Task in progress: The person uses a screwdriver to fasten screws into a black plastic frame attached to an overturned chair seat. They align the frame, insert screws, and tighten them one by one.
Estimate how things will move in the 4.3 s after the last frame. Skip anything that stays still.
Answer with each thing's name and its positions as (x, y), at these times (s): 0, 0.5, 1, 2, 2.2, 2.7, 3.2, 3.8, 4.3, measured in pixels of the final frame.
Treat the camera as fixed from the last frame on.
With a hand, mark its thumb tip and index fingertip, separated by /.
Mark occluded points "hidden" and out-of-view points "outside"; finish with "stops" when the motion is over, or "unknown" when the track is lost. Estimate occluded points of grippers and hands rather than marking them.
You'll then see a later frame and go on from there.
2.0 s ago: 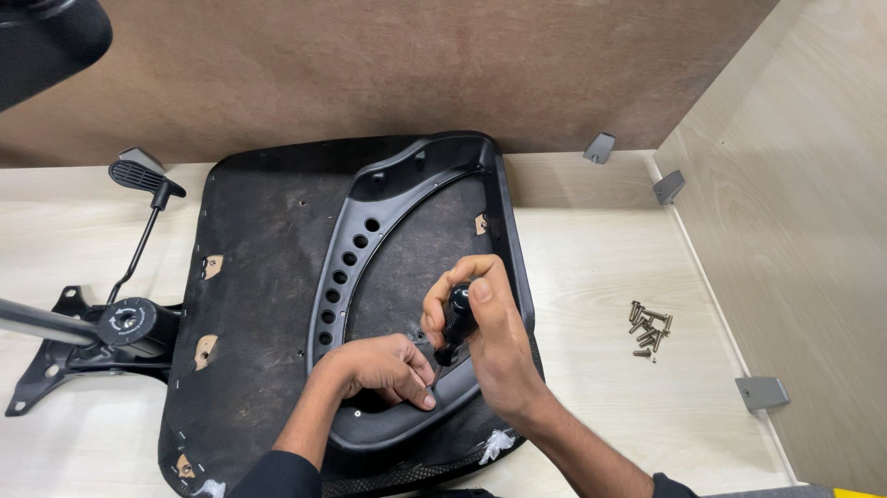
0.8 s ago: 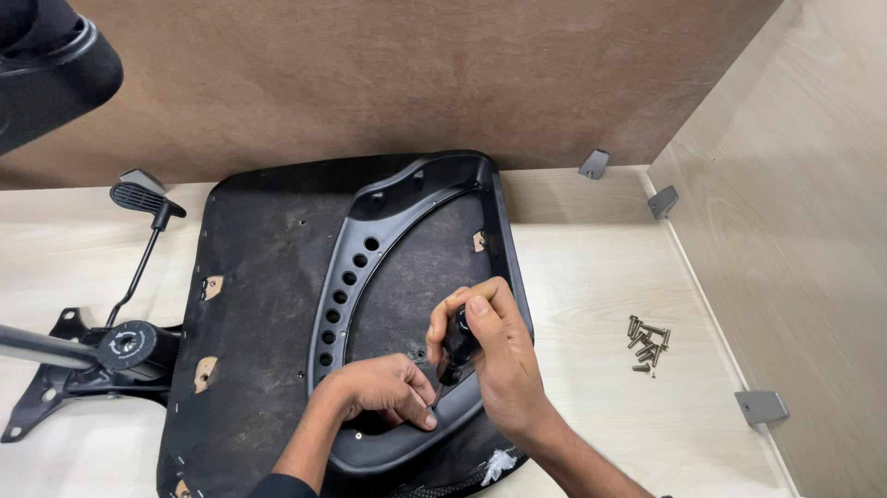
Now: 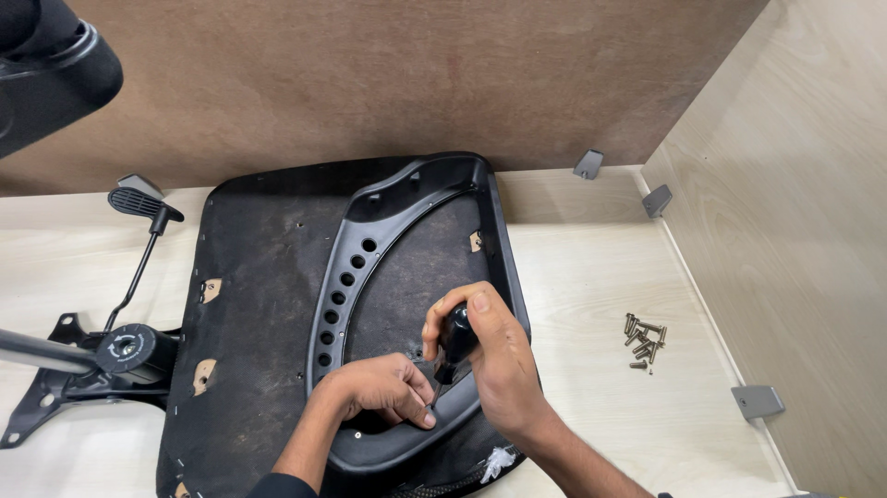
black-handled screwdriver: (453, 346) (452, 351) (456, 350) (447, 352) (451, 345) (452, 348) (453, 350) (460, 353) (472, 347)
right hand: (480, 297)/(440, 316) (475, 300)/(461, 308) (480, 302)/(464, 299) (462, 308)/(440, 319) (474, 298)/(432, 317) (473, 300)/(435, 320) (474, 304)/(449, 307) (487, 301)/(468, 297) (508, 294)/(490, 291)

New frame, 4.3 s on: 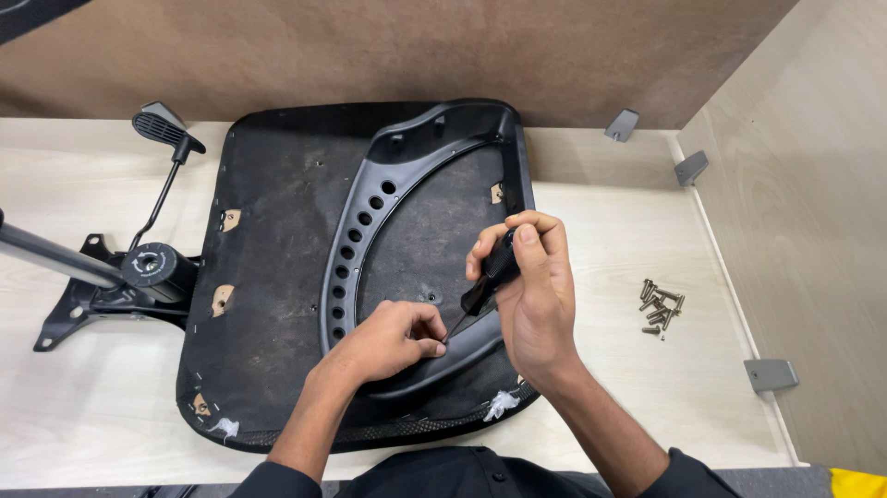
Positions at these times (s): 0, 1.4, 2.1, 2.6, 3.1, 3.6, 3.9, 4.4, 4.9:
black-handled screwdriver: (485, 282) (677, 204) (681, 304) (679, 352) (665, 341) (623, 308) (560, 292) (554, 231) (548, 180)
black plastic armrest frame: (377, 214) (377, 214) (377, 214) (377, 214) (377, 214) (377, 214) (377, 220) (360, 239) (360, 258)
left hand: (442, 350)/(439, 343) (501, 240)/(502, 256) (609, 259)/(605, 263) (584, 272)/(580, 274) (539, 263)/(535, 265) (414, 237)/(397, 219) (370, 252)/(320, 228) (369, 272)/(311, 260) (398, 282)/(362, 263)
right hand: (526, 230)/(508, 228) (612, 187)/(607, 176) (651, 291)/(652, 289) (662, 345)/(662, 344) (646, 340)/(652, 343) (581, 298)/(589, 312) (526, 306)/(550, 287) (541, 249)/(543, 226) (523, 185)/(529, 167)

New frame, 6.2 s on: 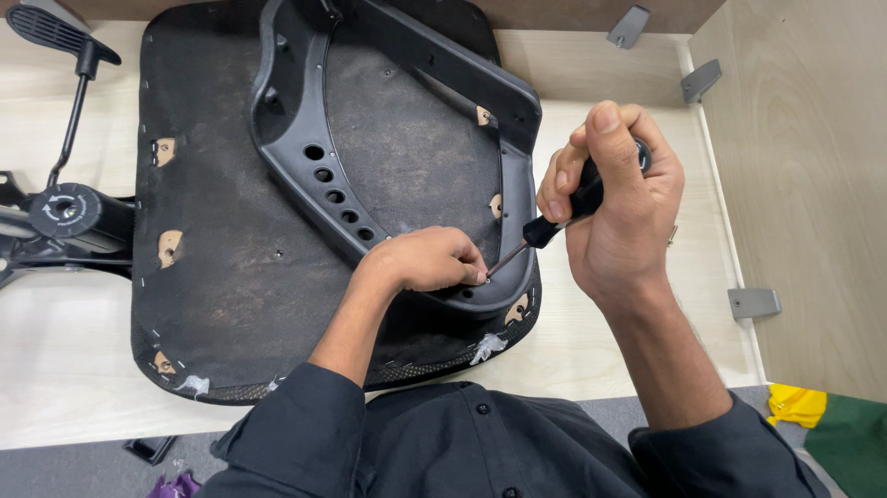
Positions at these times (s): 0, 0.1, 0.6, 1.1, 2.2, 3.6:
black-handled screwdriver: (557, 219) (556, 220) (549, 231) (544, 243) (549, 229) (573, 238)
small silver screw: (488, 279) (489, 282) (492, 295) (498, 294) (505, 296) (506, 299)
right hand: (612, 118)/(584, 155) (609, 117)/(580, 150) (590, 118)/(574, 162) (600, 148)/(581, 174) (568, 175)/(571, 184) (626, 202)/(571, 207)

